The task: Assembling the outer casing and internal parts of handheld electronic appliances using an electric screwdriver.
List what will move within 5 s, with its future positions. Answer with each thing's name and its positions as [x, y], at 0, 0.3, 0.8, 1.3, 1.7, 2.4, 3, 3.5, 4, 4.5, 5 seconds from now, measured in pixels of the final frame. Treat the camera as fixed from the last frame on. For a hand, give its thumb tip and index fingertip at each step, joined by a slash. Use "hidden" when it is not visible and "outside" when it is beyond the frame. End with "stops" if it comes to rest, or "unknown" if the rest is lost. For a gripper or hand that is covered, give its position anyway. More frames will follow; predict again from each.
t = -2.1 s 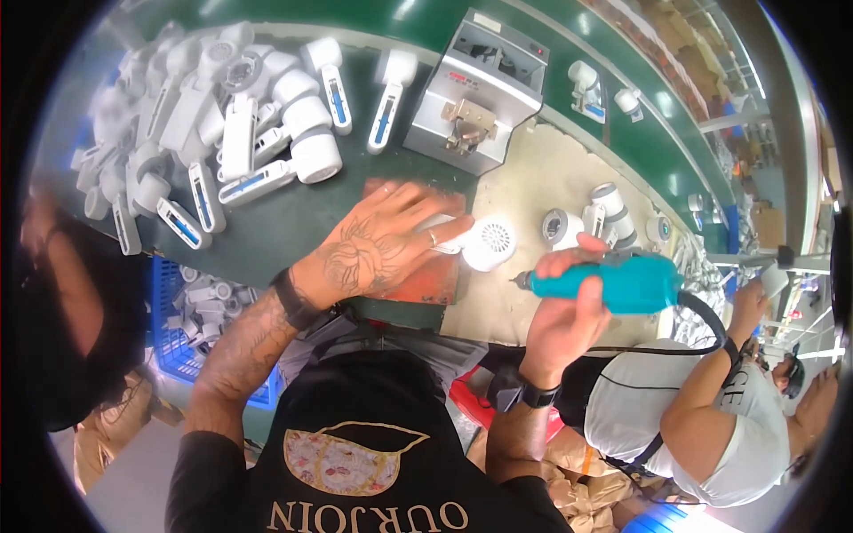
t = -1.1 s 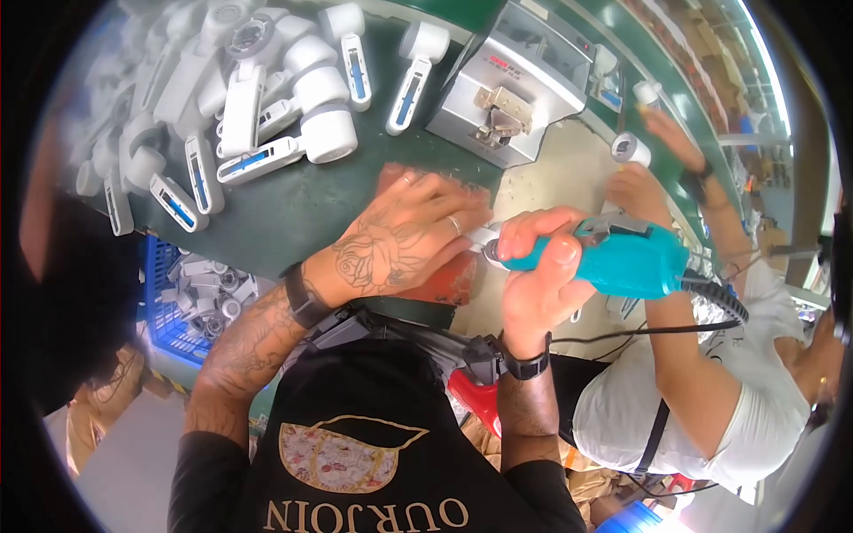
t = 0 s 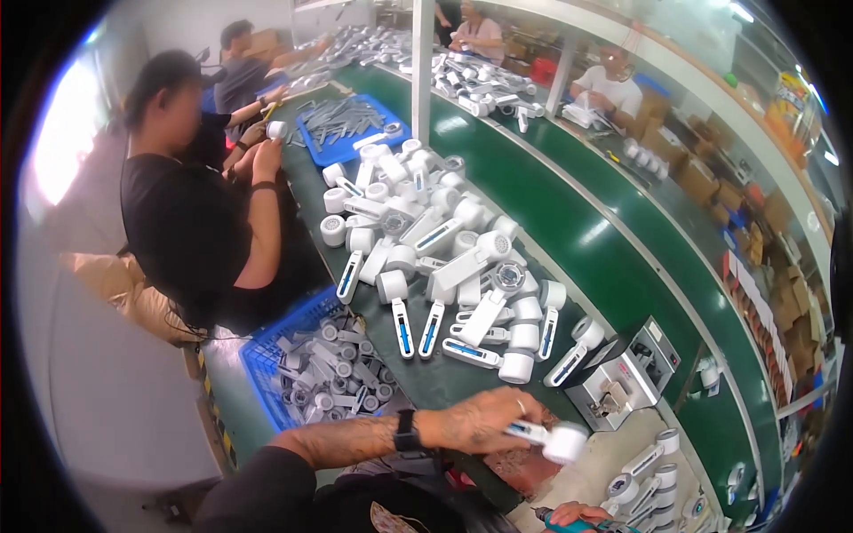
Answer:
teal electric screwdriver: [570, 525] [586, 522] [583, 529] outside outside [609, 526] [624, 496] [626, 495] [639, 490] [667, 390] [650, 460]
white handheld fan: [550, 438] [474, 340] [341, 194] hidden hidden hidden hidden hidden hidden hidden hidden
white handheld fan: [618, 496] [618, 496] [618, 496] [618, 496] [613, 501] [567, 470] [548, 473] [547, 475] [555, 473] [553, 457] [565, 465]
left hand: [524, 446]/[537, 419] [453, 359]/[443, 323] [359, 200]/[338, 194] [455, 164]/[449, 151] outside/[618, 518] [548, 475]/[563, 462] [536, 476]/[557, 463] [534, 476]/[542, 465] [539, 479]/[558, 461] [549, 469]/[571, 448] [546, 468]/[570, 449]
right hand: [577, 521]/[571, 519] [581, 524]/[568, 499] [573, 526]/[554, 512] outside/[551, 504] outside [596, 518]/[597, 494] [617, 501]/[609, 459] [613, 500]/[609, 454] [636, 494]/[624, 453] [658, 375]/[646, 373] [641, 443]/[629, 428]

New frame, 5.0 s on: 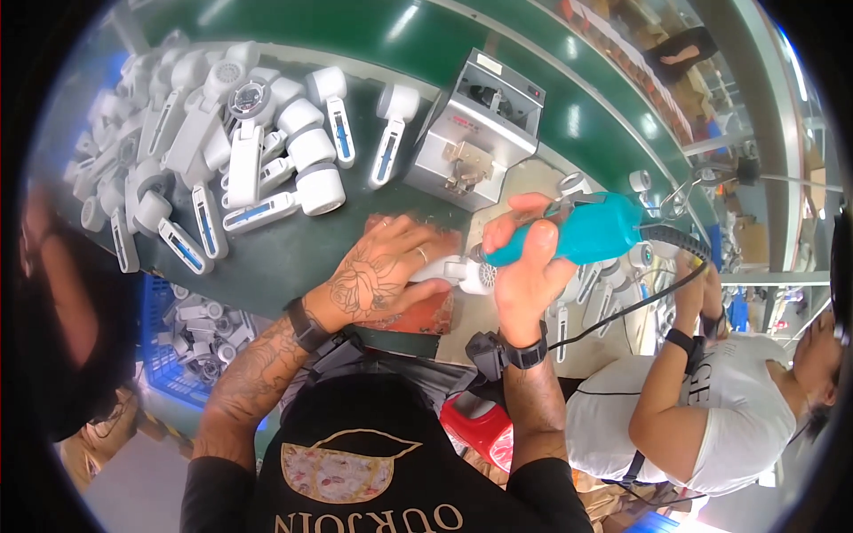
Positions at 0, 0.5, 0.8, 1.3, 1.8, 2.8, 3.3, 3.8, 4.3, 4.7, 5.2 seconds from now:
teal electric screwdriver: [568, 233] [548, 231] [550, 217] [547, 141] [564, 274] [563, 212] stops
green-handled manual screwdriver: hidden hidden hidden hidden hidden [451, 321] [409, 321] [392, 307] [376, 304] [434, 312] [447, 326]
white handheld fan: [460, 272] [452, 271] [456, 273] [438, 272] [455, 270] [366, 199] [323, 208] [333, 210] [338, 207] [332, 209] [331, 212]
left hand: [439, 288]/[452, 252] [440, 288]/[449, 251] [441, 286]/[451, 248] [441, 282]/[455, 248] [434, 278]/[451, 247] [356, 241]/[354, 216] [328, 242]/[315, 212] [339, 249]/[320, 215] [337, 248]/[320, 216] [329, 243]/[319, 215] [334, 248]/[315, 214]
right hand: [543, 218]/[513, 198] [521, 217]/[497, 220] [524, 201]/[499, 198] [517, 123]/[500, 125] [542, 274]/[514, 236] [444, 338]/[459, 312] [419, 334]/[420, 315] [399, 321]/[395, 300] [380, 324]/[380, 297] [431, 336]/[434, 315] [471, 319]/[499, 290]

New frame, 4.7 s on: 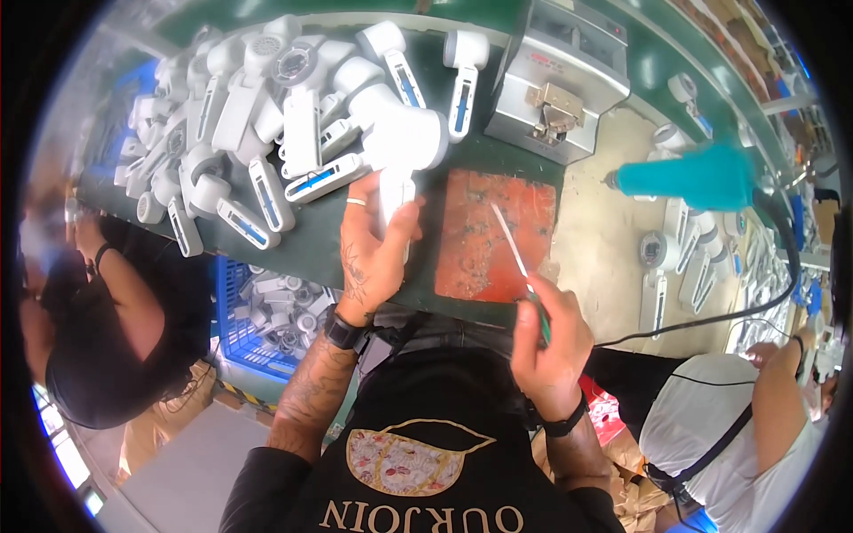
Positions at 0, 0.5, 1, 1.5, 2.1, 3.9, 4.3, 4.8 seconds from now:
teal electric screwdriver: [685, 177] [685, 177] [678, 278] [701, 309] [661, 260] [657, 424] [672, 392] [726, 210]
green-handled manual screwdriver: [526, 280] [540, 297] [540, 297] hidden hidden hidden hidden hidden
white handheld fan: [403, 165] [395, 167] [477, 195] [564, 248] [556, 243] hidden hidden hidden
white handheld fan: hidden hidden hidden hidden hidden [634, 216] [641, 206] [563, 240]
left hand: [406, 205]/[392, 176] [411, 210]/[387, 174] [459, 227]/[450, 178] [530, 258]/[559, 224] [531, 258]/[555, 225] [615, 288]/[613, 259] [625, 226]/[612, 198] [536, 248]/[548, 209]
right hand: [522, 308]/[527, 284] [566, 288]/[597, 256] [646, 275]/[648, 222] [692, 309]/[669, 237] [636, 263]/[611, 213] [609, 430]/[607, 360] [631, 407]/[623, 330] [721, 201]/[664, 145]

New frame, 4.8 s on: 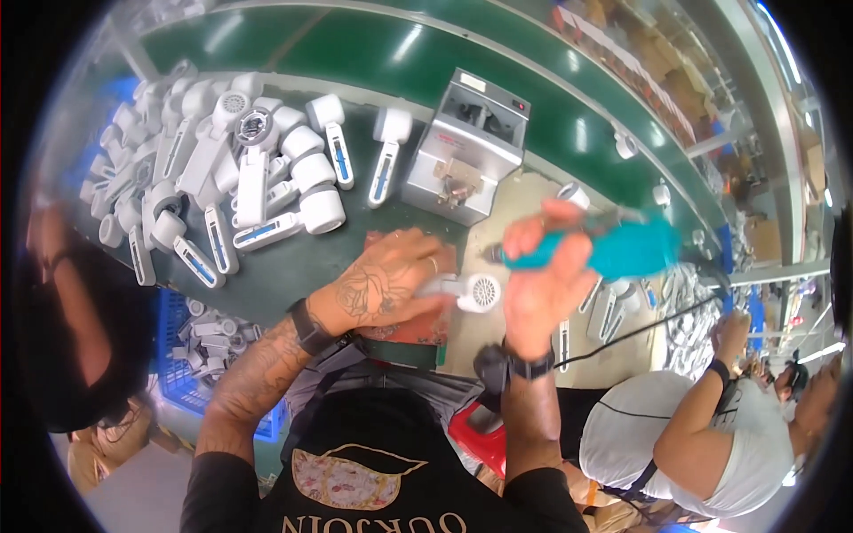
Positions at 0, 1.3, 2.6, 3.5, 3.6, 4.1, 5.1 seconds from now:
teal electric screwdriver: [593, 249] [527, 240] [542, 270] [550, 216] stops
green-handled manual screwdriver: hidden hidden hidden [473, 334] [499, 327] [418, 323] [408, 325]
white handheld fan: [461, 289] [446, 282] [451, 280] [366, 222] [369, 227] stops
left hand: [441, 298]/[451, 265] [442, 301]/[445, 264] [433, 291]/[450, 258] [364, 265]/[353, 230] [362, 267]/[350, 233] stops
right hand: [581, 242]/[539, 205] [500, 236]/[484, 235] [517, 265]/[496, 239] [480, 357]/[486, 332] [500, 354]/[505, 336] [427, 339]/[436, 323] [419, 343]/[425, 322]

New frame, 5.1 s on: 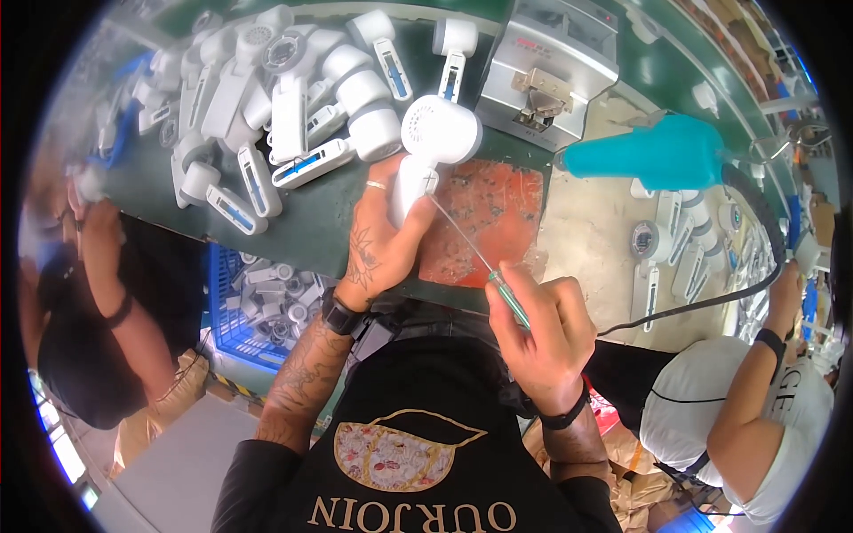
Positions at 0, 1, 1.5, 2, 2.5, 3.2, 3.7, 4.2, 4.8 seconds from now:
teal electric screwdriver: [645, 155] [645, 155] [645, 155] [645, 155] [645, 155] [645, 155] [669, 172] [686, 319] [653, 241]
green-handled manual screwdriver: [488, 269] [482, 276] [480, 275] [480, 272] [479, 272] [572, 296] [524, 285] stops
white handheld fan: [429, 155] [426, 152] [425, 152] [428, 156] [425, 154] [400, 149] [460, 181] [553, 228] [549, 226]
left hand: [422, 199]/[409, 160] [426, 204]/[406, 161] [426, 204]/[406, 162] [435, 204]/[407, 160] [434, 203]/[407, 161] [410, 189]/[407, 161] [442, 216]/[434, 166] [526, 240]/[552, 201] [528, 239]/[550, 207]
right hand: [498, 290]/[508, 265] [488, 294]/[498, 271] [485, 294]/[497, 269] [482, 289]/[495, 266] [480, 291]/[495, 269] [554, 309]/[567, 285] [632, 181]/[656, 148] [683, 310]/[658, 242] [626, 225]/[603, 204]

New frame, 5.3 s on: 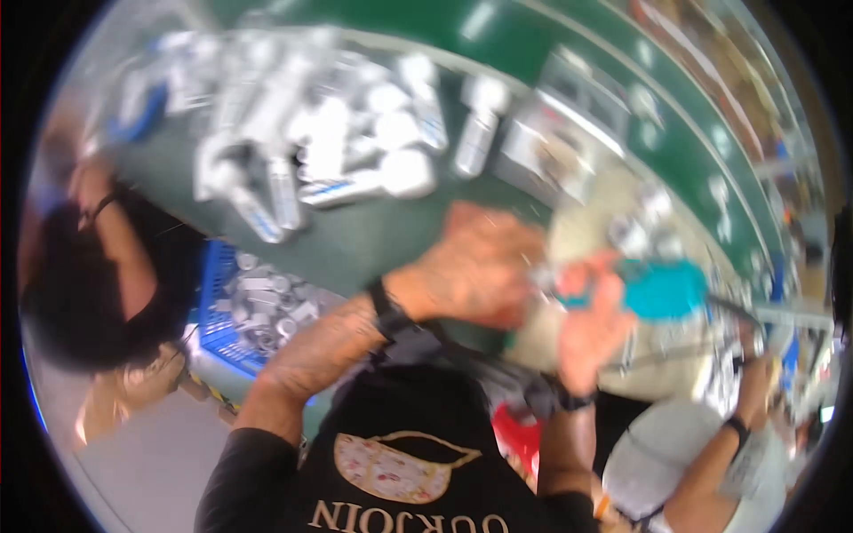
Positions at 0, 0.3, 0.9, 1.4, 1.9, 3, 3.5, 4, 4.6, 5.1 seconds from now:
teal electric screwdriver: [637, 290] [668, 404] [632, 399] [638, 416] [659, 337] [654, 296] [688, 287] [640, 149] [647, 241] [638, 237]
white handheld fan: [541, 278] [481, 232] hidden hidden hidden hidden hidden hidden hidden hidden
white handheld fan: [625, 289] [625, 289] [625, 289] [625, 289] [578, 287] [550, 286] [560, 286] [529, 265] [548, 267] [544, 264]
left hand: [519, 296]/[536, 269] [439, 255]/[426, 223] [394, 140]/[394, 114] [620, 280]/[607, 249] [526, 292]/[546, 268] [520, 301]/[528, 270] [524, 290]/[533, 265] [528, 286]/[541, 247] stops
right hand: [594, 277]/[597, 257] [691, 412]/[661, 365] [608, 419]/[590, 349] [611, 432]/[599, 369] [639, 338]/[624, 285] [620, 294]/[598, 235] [673, 277]/[638, 230] [612, 126]/[595, 126] [619, 222]/[596, 209] [612, 217]/[588, 221]

